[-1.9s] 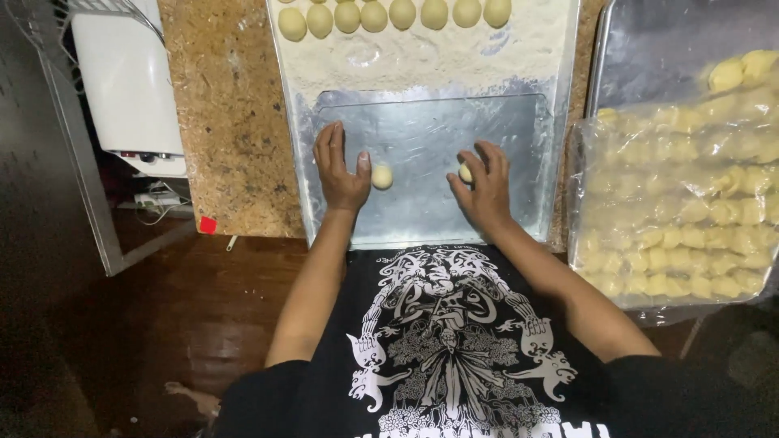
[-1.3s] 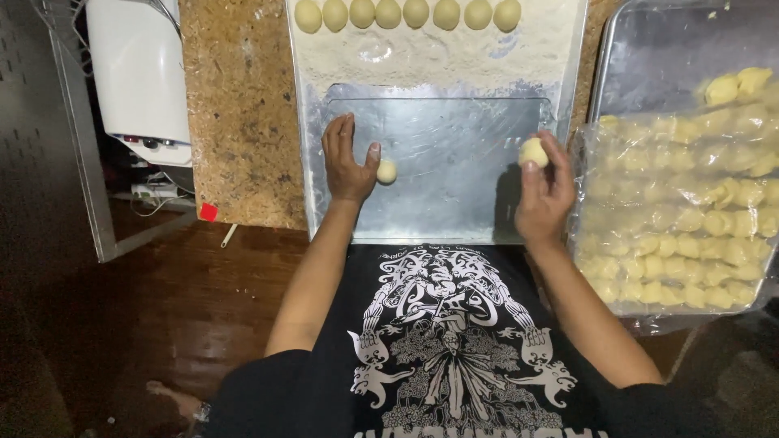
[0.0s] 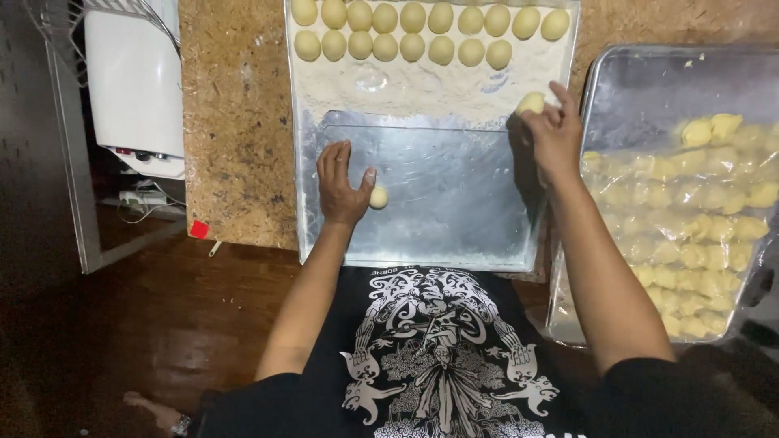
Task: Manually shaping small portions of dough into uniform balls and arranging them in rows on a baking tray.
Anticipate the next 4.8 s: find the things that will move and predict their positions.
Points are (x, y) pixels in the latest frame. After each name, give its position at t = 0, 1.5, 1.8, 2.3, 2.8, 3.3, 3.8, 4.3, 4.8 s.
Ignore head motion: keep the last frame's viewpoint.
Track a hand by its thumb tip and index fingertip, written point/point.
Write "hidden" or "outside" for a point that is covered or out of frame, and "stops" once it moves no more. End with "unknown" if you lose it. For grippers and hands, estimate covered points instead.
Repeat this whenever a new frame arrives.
pale yellow dough ball: (531, 106) (525, 57) stops
pale yellow dough ball: (377, 196) (433, 183) (501, 209) (451, 181) (551, 62) stops
pale yellow dough ball: (696, 133) (696, 133) (696, 133) (696, 133) (696, 133) (696, 133) (690, 131) (418, 170) (418, 170)
left hand: (374, 169)/(349, 144) (340, 171)/(344, 147) (342, 170)/(345, 148) (343, 170)/(347, 147) (343, 166)/(346, 146) (348, 162)/(349, 145) stops
right hand: (522, 114)/(553, 86) (445, 179)/(420, 168) (481, 220)/(511, 208) (449, 189)/(443, 173) (549, 72)/(559, 47) (630, 71)/(639, 51) (692, 133)/(693, 129) (549, 162)/(567, 118) (709, 130)/(722, 122)

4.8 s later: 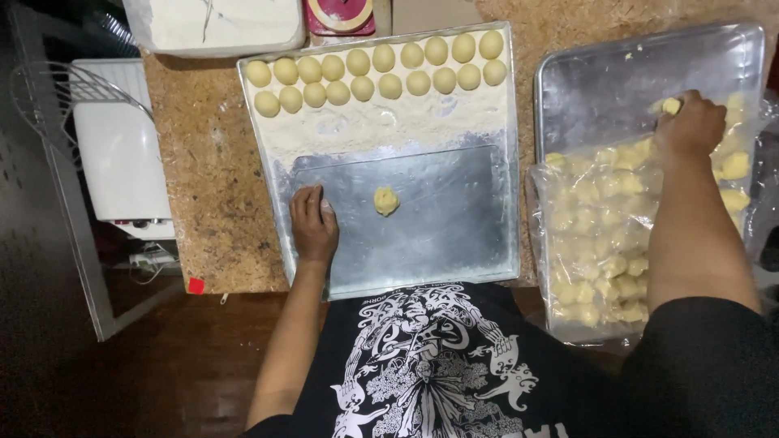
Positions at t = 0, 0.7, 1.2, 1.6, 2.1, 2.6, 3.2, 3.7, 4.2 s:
pale yellow dough ball: (386, 201) (357, 213) hidden hidden hidden (341, 220) hidden hidden hidden
pale yellow dough ball: (671, 107) (457, 215) hidden hidden hidden (451, 211) hidden hidden hidden
left hand: (322, 203)/(319, 187) (355, 208)/(358, 197) (354, 196)/(341, 167) (377, 198)/(374, 166) (355, 192)/(345, 160) (341, 220)/(344, 202) (375, 236)/(381, 216) (385, 205)/(386, 193) (357, 222)/(357, 215)
right hand: (667, 112)/(679, 102) (444, 243)/(441, 216) (441, 191)/(441, 175) (429, 198)/(416, 186) (431, 183)/(441, 156) (447, 210)/(450, 185) (437, 223)/(421, 209) (410, 210)/(408, 201) (450, 217)/(453, 199)

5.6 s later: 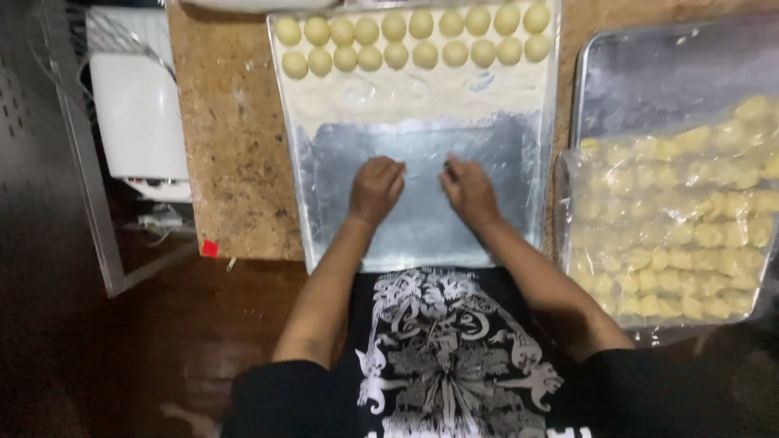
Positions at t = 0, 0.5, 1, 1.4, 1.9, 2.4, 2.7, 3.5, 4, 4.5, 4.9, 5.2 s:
left hand: (401, 170)/(403, 166) (392, 206)/(394, 203) (418, 190)/(415, 189) (407, 181)/(402, 180) (403, 221)/(399, 220) (416, 193)/(411, 195) (422, 216)/(418, 215) (405, 204)/(393, 175) (414, 182)/(407, 182) (398, 207)/(394, 211) (407, 217)/(401, 218) (305, 181)/(318, 189)
right hand: (443, 175)/(449, 157) (466, 202)/(478, 179) (438, 197)/(443, 194) (441, 189)/(445, 189) (465, 211)/(467, 209) (438, 200)/(441, 198) (454, 225)/(457, 213) (473, 196)/(492, 170) (499, 196)/(507, 173) (503, 194)/(514, 171) (496, 203)/(505, 179) (495, 201)/(502, 177)

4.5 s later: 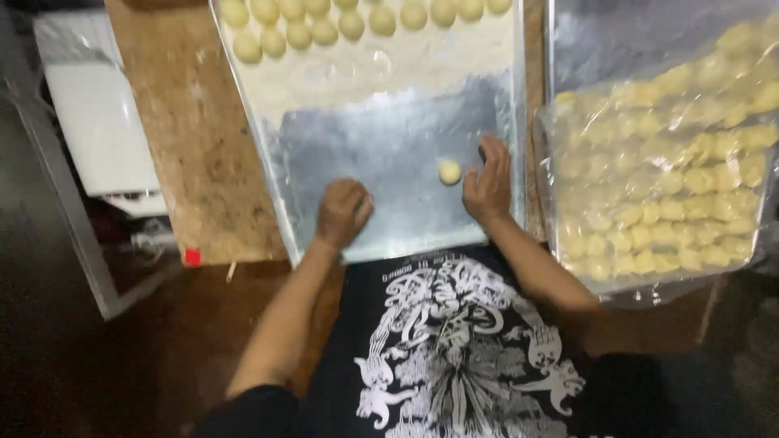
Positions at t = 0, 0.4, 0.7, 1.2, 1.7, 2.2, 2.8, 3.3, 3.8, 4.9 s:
pale yellow dough ball: hidden hidden (344, 197) (338, 194) (322, 186) (329, 170) (326, 168) (298, 176) (325, 161) (257, 89)
left hand: (368, 194)/(365, 199) (379, 203)/(373, 205) (265, 178)/(282, 185) (353, 196)/(340, 180) (306, 188)/(319, 171) (335, 176)/(304, 164) (311, 166)/(327, 155) (319, 185)/(303, 174) (328, 170)/(321, 150) (259, 109)/(223, 72)
right hand: (475, 168)/(482, 142) (469, 178)/(474, 151) (467, 176)/(471, 150) (464, 177)/(471, 153) (462, 173)/(469, 152) (462, 169)/(468, 150) (464, 169)/(468, 148) (462, 170)/(466, 149) (462, 171)/(467, 150) (437, 182)/(438, 162)

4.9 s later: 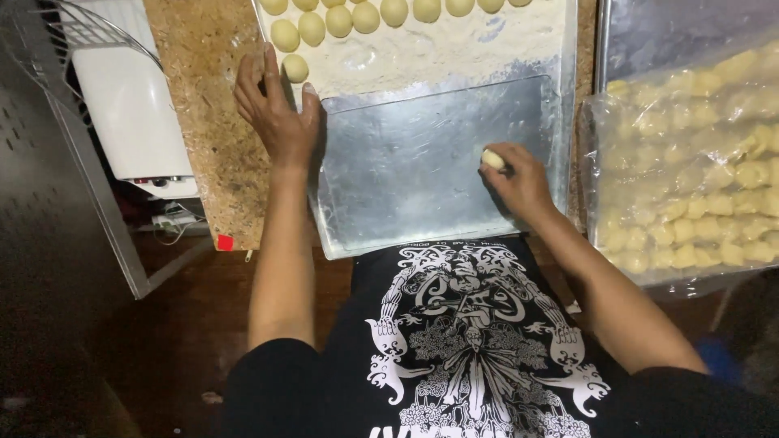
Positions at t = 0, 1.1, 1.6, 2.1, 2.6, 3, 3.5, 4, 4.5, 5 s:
pale yellow dough ball: (493, 159) (471, 134) (313, 66) (319, 57) stops
pale yellow dough piece: hidden hidden hidden hidden hidden outside outside outside outside (747, 10)
left hand: (302, 90)/(269, 51) (368, 158)/(343, 137) (359, 156)/(331, 136) (313, 136)/(290, 137) (328, 89)/(303, 84) (427, 162)/(414, 139) (450, 162)/(425, 134) (447, 153)/(424, 126) stops
right hand: (483, 169)/(486, 148) (462, 150)/(457, 138) (312, 77)/(292, 53) (278, 132)/(265, 92) unknown

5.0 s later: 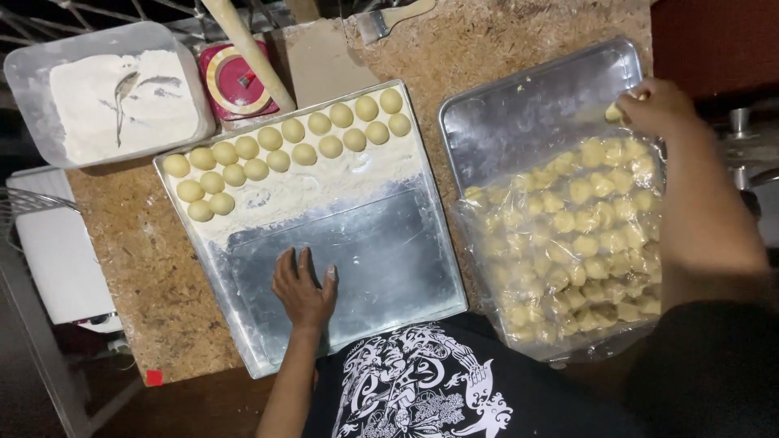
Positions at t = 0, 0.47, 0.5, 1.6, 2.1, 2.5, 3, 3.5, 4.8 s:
pale yellow dough piece: (615, 113) (426, 170) (406, 196) (277, 312) (290, 310) (287, 285) (289, 281) hidden hidden
pale yellow dough piece: (526, 140) (464, 152) (444, 176) (363, 275) (390, 264) (393, 246) (390, 260) hidden hidden
left hand: (330, 269)/(305, 250) (379, 269)/(336, 230) (385, 272)/(340, 230) (302, 323)/(258, 286) (296, 304)/(289, 281) (293, 286)/(286, 261) (305, 296)/(308, 277) (304, 299)/(303, 283) (292, 301)/(293, 290)
right hand: (621, 98)/(628, 97) (479, 153)/(457, 147) (459, 174)/(437, 169) (339, 300)/(353, 264) (384, 266)/(378, 262) (382, 253)/(376, 234) (384, 260)/(372, 245) (385, 268)/(371, 261) (377, 271)/(370, 264)

